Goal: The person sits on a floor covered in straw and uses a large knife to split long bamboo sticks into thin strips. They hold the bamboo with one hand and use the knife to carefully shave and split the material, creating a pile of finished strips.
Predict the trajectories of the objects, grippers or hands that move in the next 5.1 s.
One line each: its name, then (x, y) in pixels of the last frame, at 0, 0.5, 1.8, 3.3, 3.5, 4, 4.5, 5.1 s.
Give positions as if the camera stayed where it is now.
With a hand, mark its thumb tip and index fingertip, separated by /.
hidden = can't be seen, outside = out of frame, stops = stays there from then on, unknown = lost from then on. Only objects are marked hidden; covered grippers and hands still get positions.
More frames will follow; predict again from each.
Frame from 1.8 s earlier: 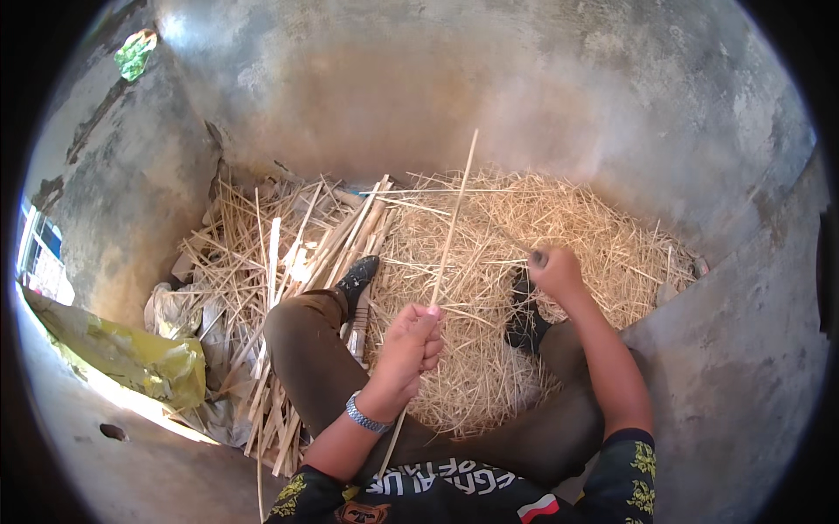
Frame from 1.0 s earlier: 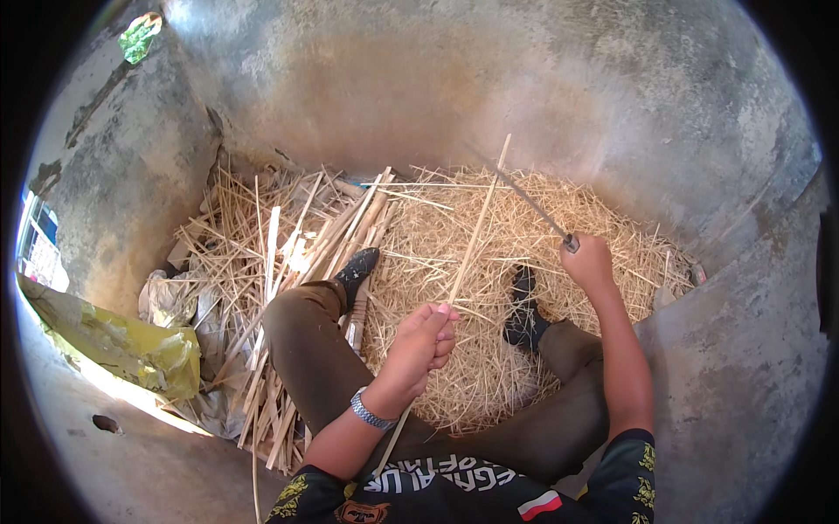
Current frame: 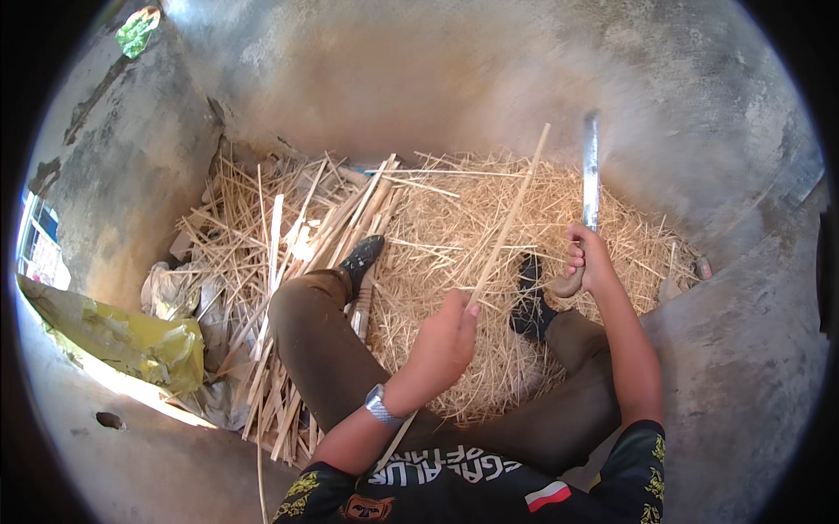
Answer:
large knife with curved wooden handle: (590, 203) (574, 219) (602, 203) (485, 254) (508, 217) (543, 194) (581, 188) (590, 205)
long thin bamboo strip: (475, 297) (469, 348) (433, 295) (459, 298) (455, 299) (390, 215) (408, 288) (455, 340)
left hand: (471, 310)/(469, 312) (494, 324)/(500, 307) (403, 341)/(420, 343) (450, 307)/(459, 327) (443, 302)/(454, 323) (339, 152)/(376, 145) (445, 247)/(456, 233) (499, 289)/(528, 293)
right hand: (571, 224)/(565, 236) (558, 227)/(558, 238) (570, 216)/(575, 229) (543, 263)/(550, 260) (555, 255)/(561, 257) (560, 246)/(564, 254) (562, 236)/(572, 247) (568, 229)/(570, 237)

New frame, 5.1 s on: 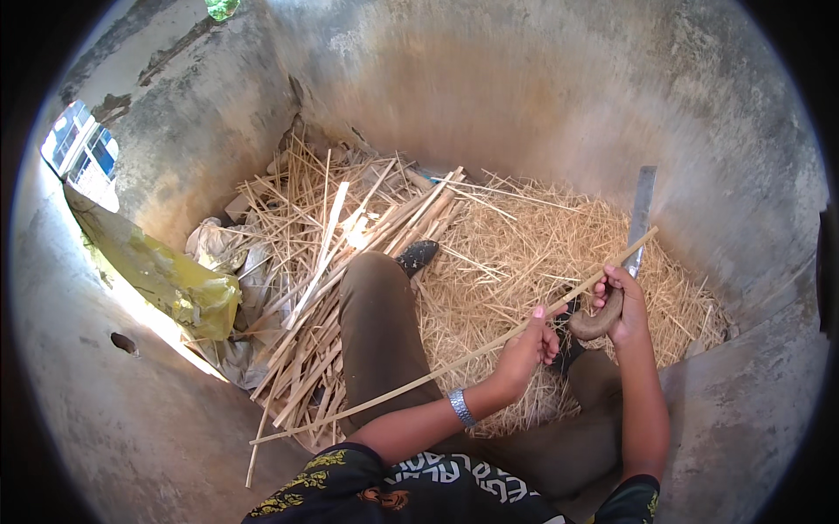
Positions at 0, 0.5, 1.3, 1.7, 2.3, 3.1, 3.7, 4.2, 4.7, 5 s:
large knife with curved wooden handle: (634, 246) (657, 246) (600, 276) (542, 235) (501, 289) (544, 233) (586, 228) (621, 215) (531, 258) (511, 273)
long thin bamboo strip: (485, 348) (491, 349) (489, 299) (490, 304) (492, 309) (491, 300) (480, 284) (474, 283) (488, 287) (482, 283)
left hand: (536, 309)/(562, 319) (577, 368)/(586, 335) (497, 301)/(496, 298) (501, 308)/(503, 308) (507, 301)/(497, 304) (505, 308)/(490, 316) (493, 299)/(480, 309) (481, 285)/(474, 289) (486, 289)/(490, 296) (481, 288)/(485, 290)
right hand: (611, 265)/(611, 273) (628, 260)/(626, 265) (582, 275)/(593, 293) (582, 277)/(587, 279) (574, 288)/(578, 290) (591, 274)/(595, 281) (611, 270)/(614, 274) (618, 267)/(621, 282) (581, 285)/(586, 287) (570, 289)/(576, 291)

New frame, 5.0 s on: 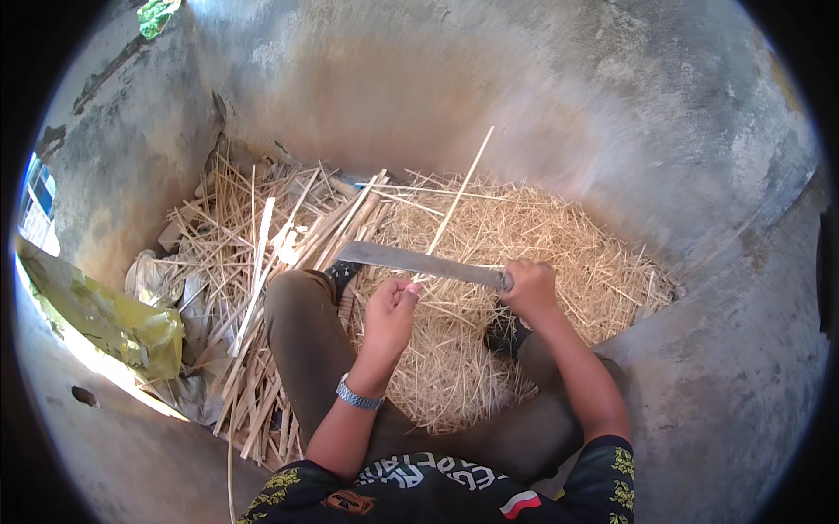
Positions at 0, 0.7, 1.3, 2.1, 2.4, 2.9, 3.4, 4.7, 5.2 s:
large knife with curved wooden handle: (443, 267) (479, 232) (557, 248) (473, 234) (466, 247) (458, 241) (460, 238) (488, 223) (452, 237)
long thin bamboo strip: (414, 282) (415, 285) (420, 295) (405, 301) (422, 289) (422, 291) (424, 292) (416, 285) (410, 284)
right hand: (505, 275)/(512, 277) (530, 259)/(535, 264) (559, 258)/(563, 260) (522, 265)/(530, 269) (523, 271)/(532, 273) (518, 263)/(524, 262) (521, 257)/(526, 254) (528, 266)/(532, 264) (507, 272)/(511, 271)

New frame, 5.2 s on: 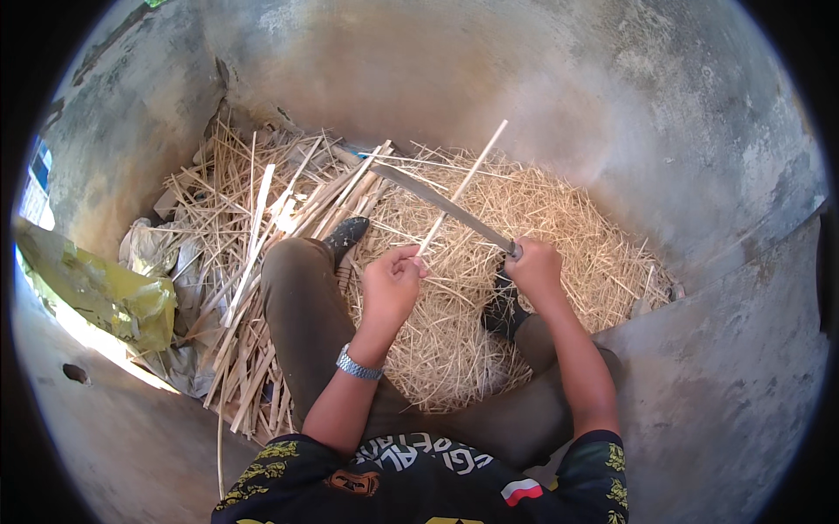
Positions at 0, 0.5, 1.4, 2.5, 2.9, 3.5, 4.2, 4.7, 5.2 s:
large knife with curved wooden handle: (459, 214) (447, 240) (470, 217) (514, 210) (546, 203) (474, 215) (456, 225) (523, 210) (522, 216)
long thin bamboo strip: (414, 259) (415, 266) (407, 270) (419, 275) (410, 274) (413, 270) (407, 270) (420, 288) (420, 297)
left hand: (419, 260)/(419, 250) (413, 262)/(399, 259) (405, 270)/(391, 265) (415, 273)/(400, 269) (410, 279)/(409, 269) (415, 275)/(415, 266) (409, 272)/(412, 265) (426, 281)/(427, 275) (433, 290)/(433, 283)
right hand: (512, 254)/(517, 253) (508, 259)/(513, 260) (516, 260)/(522, 262) (551, 240)/(558, 238) (561, 243)/(568, 243) (522, 252)/(528, 254) (506, 258)/(512, 262) (542, 254)/(547, 255) (543, 258)/(549, 258)

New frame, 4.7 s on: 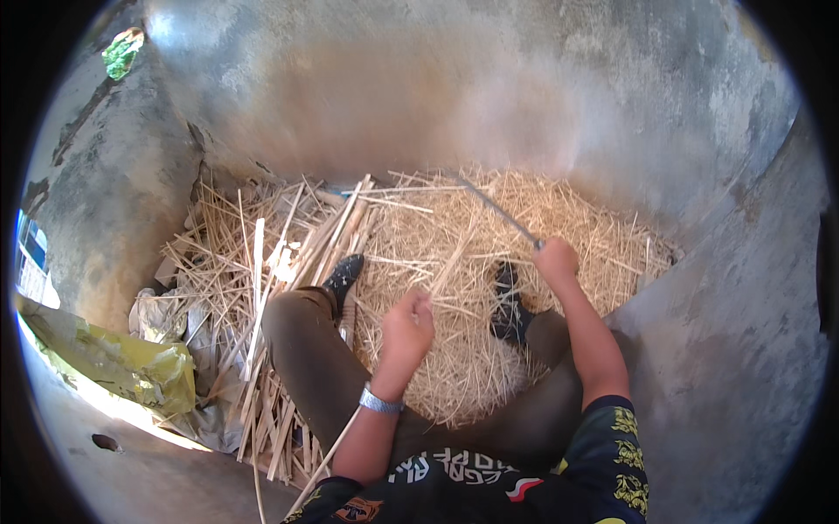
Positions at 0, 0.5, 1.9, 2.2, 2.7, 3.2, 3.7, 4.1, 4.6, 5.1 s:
large knife with curved wooden handle: (505, 215) (505, 221) (527, 214) (528, 289) (538, 275) (550, 232) (589, 246) (606, 256) stops
long thin bamboo strip: (419, 312) (421, 320) (402, 267) (415, 261) (401, 307) (414, 296) (429, 301) stops
left hand: (423, 305)/(424, 298) (431, 312)/(431, 304) (413, 284)/(410, 282) (422, 259)/(414, 266) (423, 287)/(413, 294) (421, 291)/(414, 284) (441, 300)/(432, 301) (452, 304)/(443, 305) (455, 305)/(445, 303) (458, 307)/(449, 300)
right hand: (532, 253)/(537, 253) (534, 257)/(540, 255) (523, 277)/(533, 287) (518, 286)/(529, 300) (528, 280)/(532, 286) (534, 274)/(537, 281) (572, 245)/(553, 260) (585, 241)/(575, 258) (580, 244)/(570, 258) (583, 245)/(577, 258)

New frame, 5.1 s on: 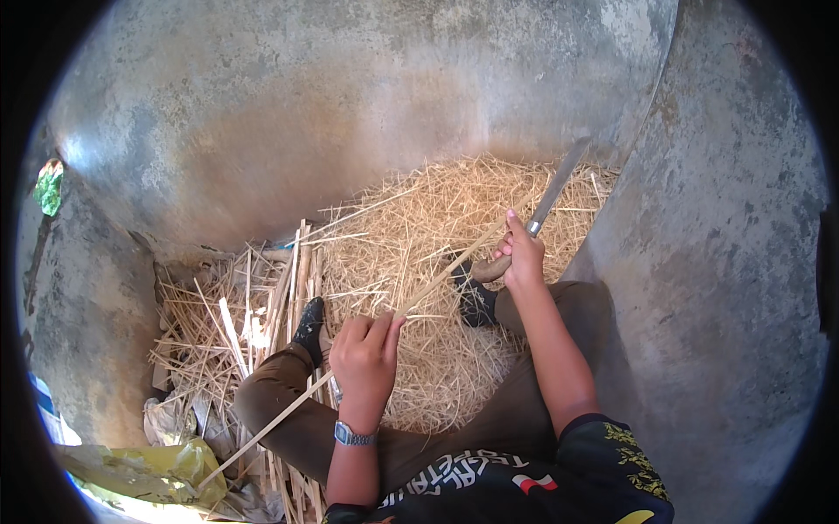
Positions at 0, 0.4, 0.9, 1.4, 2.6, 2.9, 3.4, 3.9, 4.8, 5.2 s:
large knife with curved wooden handle: (541, 212) (539, 207) (539, 218) (533, 209) (517, 204) (511, 208) (510, 205) (490, 206) (498, 225) (477, 229)
long thin bamboo strip: (380, 329) (379, 329) (378, 358) (384, 384) (406, 393) (406, 396) (417, 370) (360, 353) (385, 27) (278, 245)
left hand: (400, 322)/(389, 319) (398, 322)/(388, 317) (430, 386)/(412, 341) unknown
right hand: (511, 212)/(511, 227) (505, 216)/(510, 231) (512, 218)/(514, 227) (500, 218)/(505, 226) (484, 227)/(494, 235) (483, 225)/(490, 234) (479, 228)/(485, 235) (462, 238)/(467, 250) (472, 249)/(477, 258) (455, 239)/(458, 262)

